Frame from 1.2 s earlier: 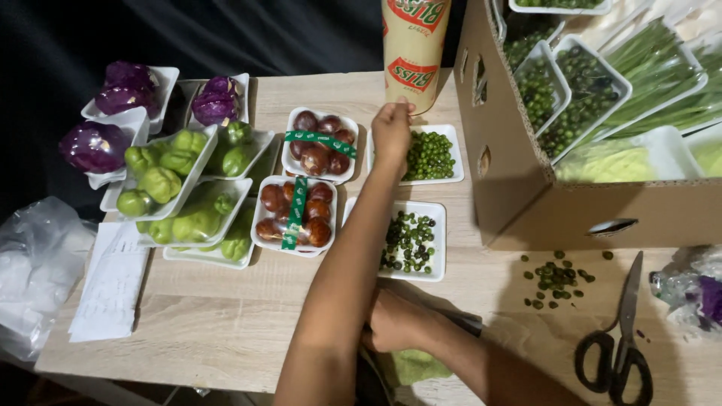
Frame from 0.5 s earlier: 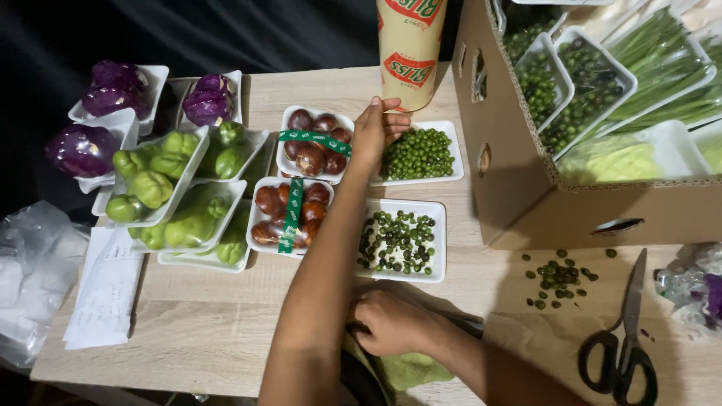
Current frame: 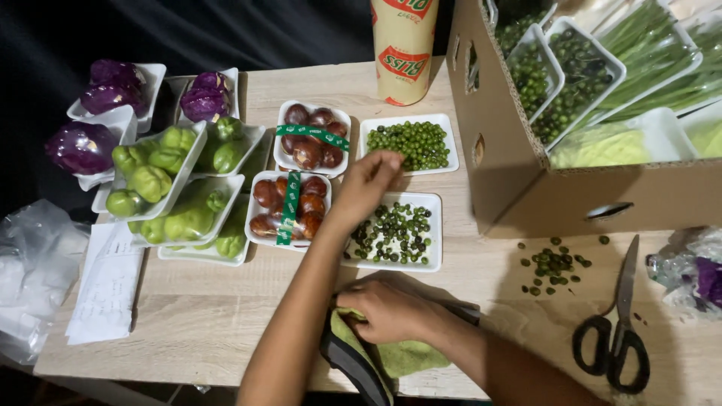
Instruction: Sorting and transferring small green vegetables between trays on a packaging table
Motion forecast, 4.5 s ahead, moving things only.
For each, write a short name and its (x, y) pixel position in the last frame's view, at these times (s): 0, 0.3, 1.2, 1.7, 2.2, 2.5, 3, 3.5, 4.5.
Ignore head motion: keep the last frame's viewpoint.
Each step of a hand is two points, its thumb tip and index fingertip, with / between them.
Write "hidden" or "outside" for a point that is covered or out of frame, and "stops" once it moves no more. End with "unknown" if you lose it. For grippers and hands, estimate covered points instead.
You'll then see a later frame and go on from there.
green cloth with dark trim: (393, 351) (393, 352) (403, 330) (395, 330) (407, 330) (406, 326) stops
white foam tray of sparse green and dark berries: (391, 231) (390, 231) (407, 222) (407, 222) (407, 222) (410, 220) (406, 221) (405, 219) (401, 214)
left hand: (397, 160)/(405, 164) (342, 251)/(337, 268) (361, 295)/(343, 264) (344, 295)/(332, 286) (388, 178)/(385, 171) (371, 189)/(375, 178) (374, 198)/(378, 184) (360, 208)/(364, 191) (422, 203)/(419, 188)
right hand: (353, 319)/(346, 317) (351, 322)/(350, 320) (363, 278)/(356, 272) (356, 290)/(358, 285) (368, 280)/(371, 287) (380, 273)/(376, 280) (425, 202)/(419, 196) (415, 201)/(413, 196) (429, 193)/(424, 202)

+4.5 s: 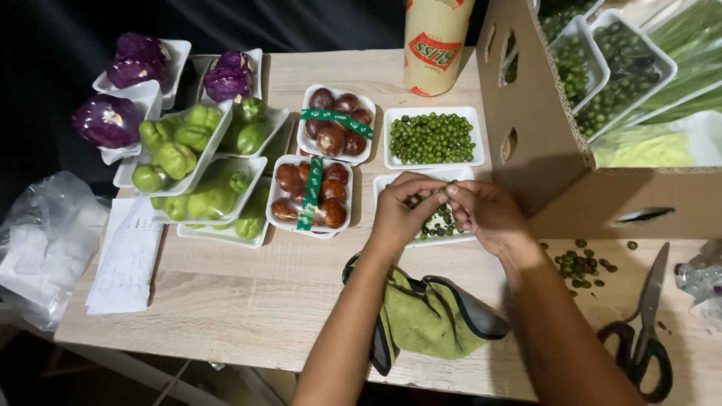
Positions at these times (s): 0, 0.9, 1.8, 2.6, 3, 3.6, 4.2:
left hand: (447, 198)/(446, 182) (385, 165)/(394, 161) (390, 166)/(396, 166) (389, 164)/(385, 165) (385, 162)/(381, 161) (396, 167)/(392, 161) (366, 159)/(359, 154)
right hand: (453, 188)/(448, 197) (424, 207)/(421, 201) (433, 191)/(431, 191) (413, 234)/(411, 230) (414, 217)/(414, 210) (431, 196)/(430, 184) (428, 211)/(417, 207)

